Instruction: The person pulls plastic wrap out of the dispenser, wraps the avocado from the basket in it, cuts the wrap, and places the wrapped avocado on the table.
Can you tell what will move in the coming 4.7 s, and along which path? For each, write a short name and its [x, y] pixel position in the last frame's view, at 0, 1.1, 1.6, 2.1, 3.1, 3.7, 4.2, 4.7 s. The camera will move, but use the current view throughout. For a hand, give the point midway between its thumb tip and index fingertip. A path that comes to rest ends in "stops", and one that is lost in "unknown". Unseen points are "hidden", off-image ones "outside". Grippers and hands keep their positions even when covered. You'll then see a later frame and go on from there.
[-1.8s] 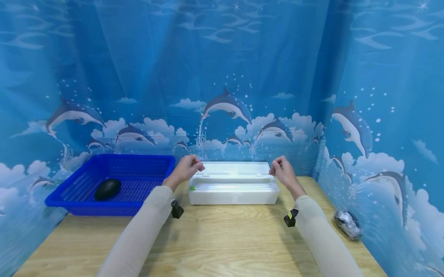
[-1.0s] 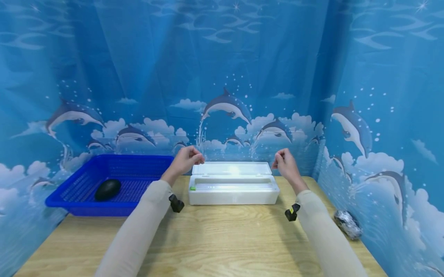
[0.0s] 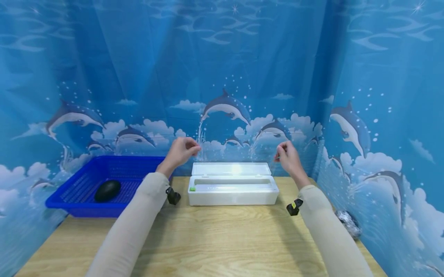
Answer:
clear plastic wrap sheet: [237, 165] [237, 159] [237, 157] [237, 155] [238, 151] [238, 155] [239, 171] [239, 196]
left hand: [200, 148] [199, 137] [199, 132] [198, 127] [197, 120] [197, 132] [198, 160] [200, 204]
right hand: [278, 147] [281, 137] [282, 133] [284, 128] [288, 121] [290, 137] [296, 159] [285, 189]

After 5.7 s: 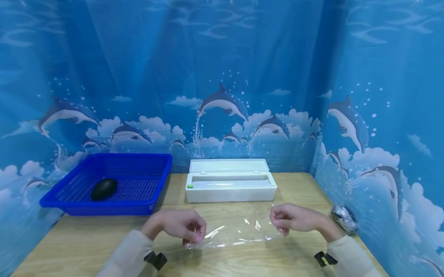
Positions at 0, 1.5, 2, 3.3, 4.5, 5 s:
left hand: [198, 244] [193, 272] [191, 272] [155, 188] unknown
right hand: [274, 226] [285, 260] [285, 267] [272, 188] [272, 178] [271, 180]

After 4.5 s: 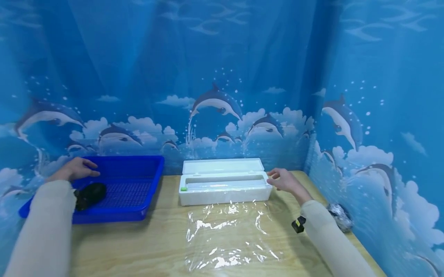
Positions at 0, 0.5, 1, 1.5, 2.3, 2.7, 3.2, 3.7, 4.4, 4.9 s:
dark green avocado: [94, 192] [94, 192] [95, 192] [95, 191] [100, 168] [116, 160] [145, 168] [170, 179] [202, 199] [218, 211]

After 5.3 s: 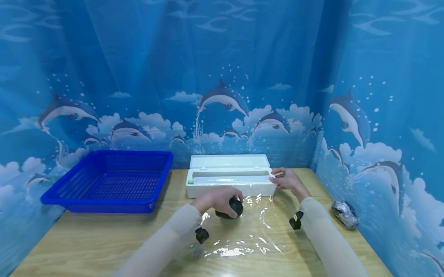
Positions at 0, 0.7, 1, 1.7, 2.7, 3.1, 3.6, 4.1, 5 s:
dark green avocado: [233, 208] [238, 210] [239, 211] [240, 214] [236, 214] stops
clear plastic wrap sheet: [235, 226] [235, 226] [235, 226] [235, 226] [235, 226] [235, 226] [235, 226] [236, 228] [233, 217]
left hand: [239, 211] [244, 213] [245, 215] [247, 218] [233, 213] [216, 234] [197, 255] [191, 253] [193, 219]
right hand: [271, 177] [271, 177] [271, 177] [271, 177] [272, 177] [277, 176] [273, 177] [271, 178] [255, 214]

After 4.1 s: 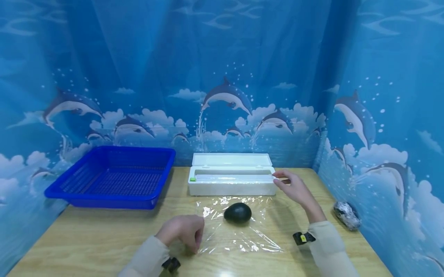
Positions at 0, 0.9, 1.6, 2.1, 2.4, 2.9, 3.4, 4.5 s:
clear plastic wrap sheet: [237, 226] [235, 216] [233, 210] [233, 209] [233, 209] [235, 210] [245, 209] [243, 208]
left hand: [193, 250] [195, 217] [193, 209] [194, 203] [194, 205] [206, 203] [240, 218] [239, 216]
right hand: [273, 178] [257, 213] [270, 215] [265, 205] [263, 206] [262, 208] [262, 208] [248, 203]

